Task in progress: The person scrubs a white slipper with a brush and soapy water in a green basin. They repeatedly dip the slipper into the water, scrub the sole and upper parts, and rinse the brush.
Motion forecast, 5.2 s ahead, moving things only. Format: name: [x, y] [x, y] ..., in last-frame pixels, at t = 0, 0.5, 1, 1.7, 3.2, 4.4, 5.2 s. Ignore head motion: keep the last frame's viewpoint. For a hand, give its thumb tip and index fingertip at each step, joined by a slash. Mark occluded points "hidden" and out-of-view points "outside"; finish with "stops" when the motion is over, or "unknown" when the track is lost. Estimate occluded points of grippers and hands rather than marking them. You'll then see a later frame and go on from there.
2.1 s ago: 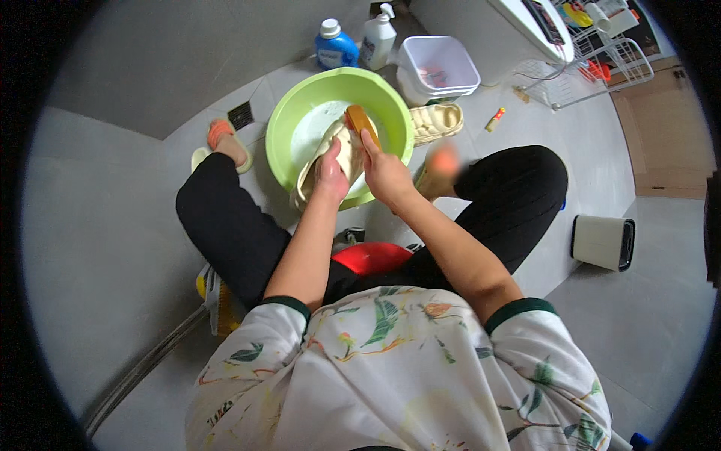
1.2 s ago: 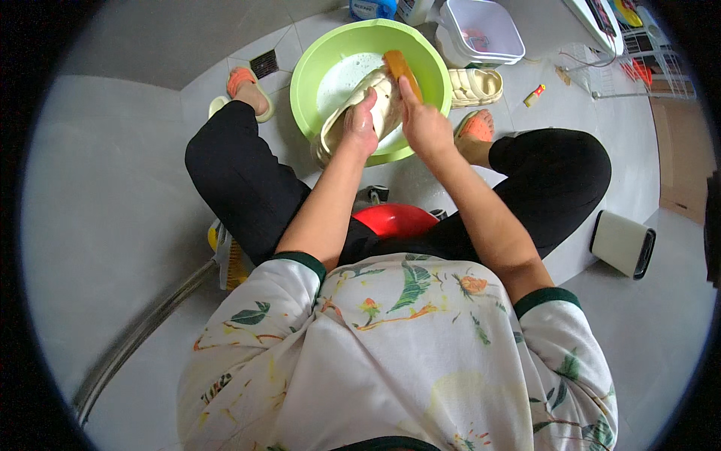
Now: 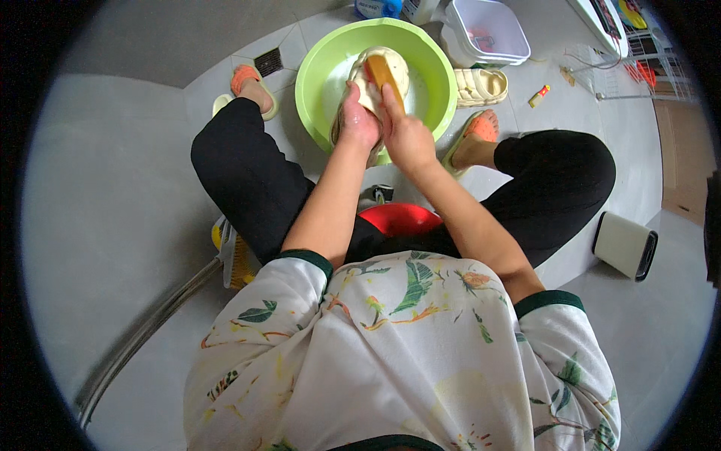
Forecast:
cream clog slipper: [372, 97] [360, 96] [368, 105] [368, 111] [343, 119] [353, 99] [374, 99]
wooden scrub brush: [388, 87] [402, 105] [412, 76] [407, 73] [362, 100] [377, 84] [405, 59]
left hand: [349, 79]/[374, 72] [372, 84]/[367, 80] [381, 87]/[380, 80] [385, 92]/[385, 79] [326, 88]/[351, 85] [335, 72]/[363, 66] [357, 76]/[380, 68]
right hand: [384, 115]/[388, 89] [399, 128]/[404, 102] [408, 102]/[410, 73] [402, 98]/[405, 73] [363, 100]/[364, 99] [373, 92]/[383, 78] [401, 66]/[414, 52]

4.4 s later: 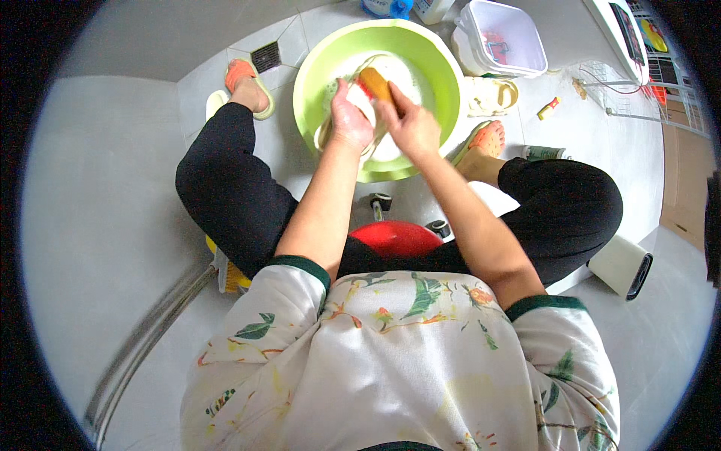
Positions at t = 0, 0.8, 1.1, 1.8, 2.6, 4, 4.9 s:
cream clog slipper: [356, 107] [379, 111] [386, 115] [360, 92] [370, 94] [375, 73] [363, 74]
wooden scrub brush: [383, 94] [421, 75] [431, 69] [447, 57] [459, 79] [430, 93] [415, 120]
left hand: [339, 77]/[370, 70] [362, 86]/[388, 76] [375, 92]/[397, 87] [397, 105]/[387, 83] [400, 110]/[391, 94] [327, 74]/[346, 71] [323, 75]/[348, 63]
right hand: [379, 104]/[390, 86] [412, 78]/[427, 62] [417, 72]/[436, 59] [437, 69]/[451, 52] [443, 81]/[454, 73] [424, 102]/[433, 96] [418, 126]/[423, 115]

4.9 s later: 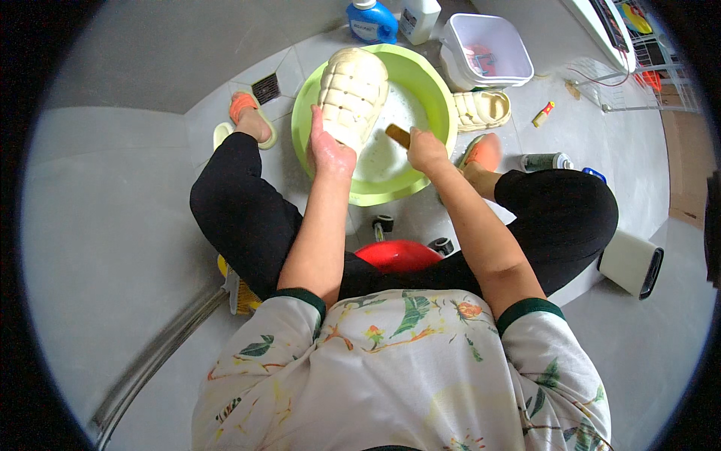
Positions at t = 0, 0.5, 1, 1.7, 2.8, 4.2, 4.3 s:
wooden scrub brush: [406, 141] [412, 154] stops
small white cleaning sponge: hidden hidden hidden hidden [378, 104] [403, 78] [401, 80]
left hand: [313, 105]/[337, 91] [332, 105]/[348, 94] [332, 103]/[350, 98] [335, 108]/[354, 101] [339, 101]/[357, 87] [335, 73]/[364, 60] [331, 72]/[361, 59]
right hand: [411, 146]/[416, 135] [446, 49]/[449, 51] [483, 93]/[487, 95] [470, 80]/[476, 86] [387, 106]/[382, 97] [396, 72]/[408, 60] [395, 75]/[409, 62]

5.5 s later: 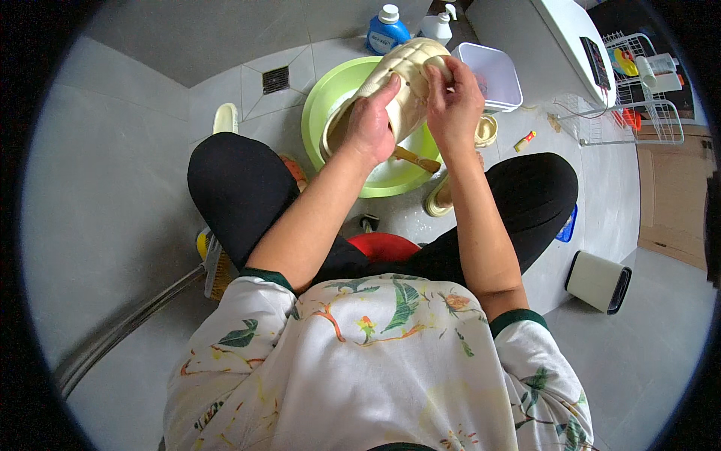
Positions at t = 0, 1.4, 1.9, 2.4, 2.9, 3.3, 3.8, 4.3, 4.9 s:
cream clog slipper: [394, 92] [403, 98] [410, 90] [409, 95] [403, 94] [401, 102] [392, 115] [391, 107] [368, 109]
small white cleaning sponge: [437, 68] [418, 91] [411, 103] [474, 71] [467, 75] hidden hidden hidden hidden
left hand: [396, 73]/[411, 68] [379, 68]/[415, 72] [355, 62]/[423, 71] [420, 88]/[428, 75] [420, 100]/[419, 79] [386, 72]/[416, 71] [384, 72]/[418, 72] [394, 87]/[420, 79] [431, 125]/[432, 97]
right hand: [434, 72]/[444, 64] [423, 89]/[432, 90] [407, 108]/[417, 113] [460, 70]/[465, 80] [450, 75]/[462, 79] [417, 94]/[427, 71] [418, 68]/[416, 55] [422, 79]/[416, 66] [430, 74]/[418, 54]

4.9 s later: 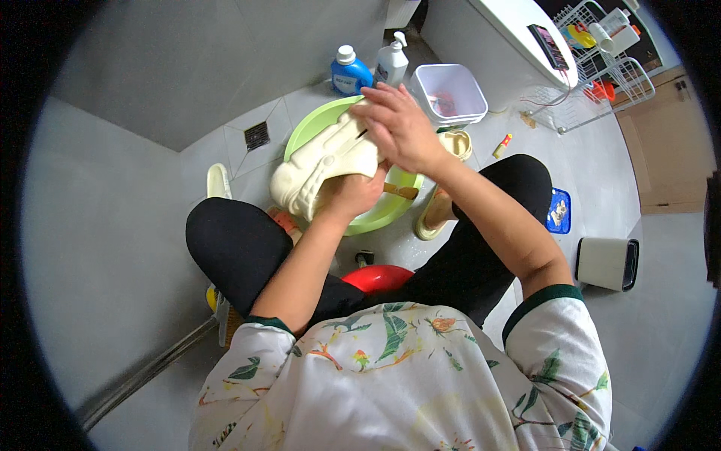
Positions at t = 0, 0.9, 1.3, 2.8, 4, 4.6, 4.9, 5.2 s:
cream clog slipper: [332, 156] [342, 150] [346, 151] [338, 142] [342, 138] [359, 137] [356, 140] [351, 140]
left hand: [391, 157]/[388, 130] [384, 171]/[385, 138] [384, 156]/[390, 131] [387, 159]/[381, 123] [380, 144]/[375, 117] [349, 115]/[369, 104] [347, 117]/[368, 107] [359, 124]/[374, 116]
right hand: [378, 110]/[366, 94] [343, 144]/[332, 120] [337, 147]/[324, 127] [373, 128]/[361, 104] [384, 116]/[375, 93] [373, 115]/[369, 94] [370, 123]/[363, 102] [381, 111]/[374, 94]

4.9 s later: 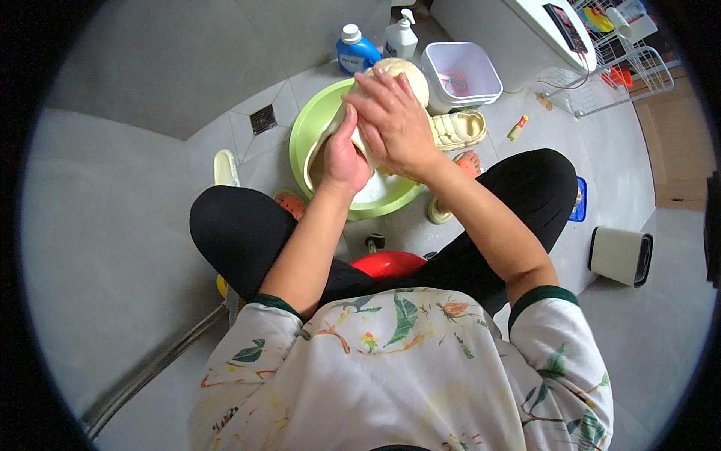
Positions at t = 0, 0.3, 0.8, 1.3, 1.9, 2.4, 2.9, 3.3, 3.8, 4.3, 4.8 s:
cream clog slipper: [360, 126] [355, 126] [358, 121] [356, 121] [355, 121] [366, 116] [366, 128] [352, 132] [350, 130] [357, 119] [375, 121]
left hand: [349, 102]/[373, 90] [363, 110]/[380, 99] [397, 134]/[395, 110] [401, 136]/[400, 113] [392, 133]/[392, 110] [379, 124]/[380, 98] [389, 137]/[394, 119] [399, 144]/[398, 118] [393, 134]/[393, 118] [388, 131]/[385, 108] [357, 107]/[382, 94]
right hand: [375, 108]/[367, 86] [386, 95]/[378, 78] [410, 77]/[402, 65] [411, 71]/[405, 60] [415, 65]/[406, 57] [408, 72]/[399, 57] [395, 77]/[393, 72] [396, 80]/[389, 68] [417, 67]/[409, 57] [418, 70]/[414, 55] [404, 71]/[399, 56]

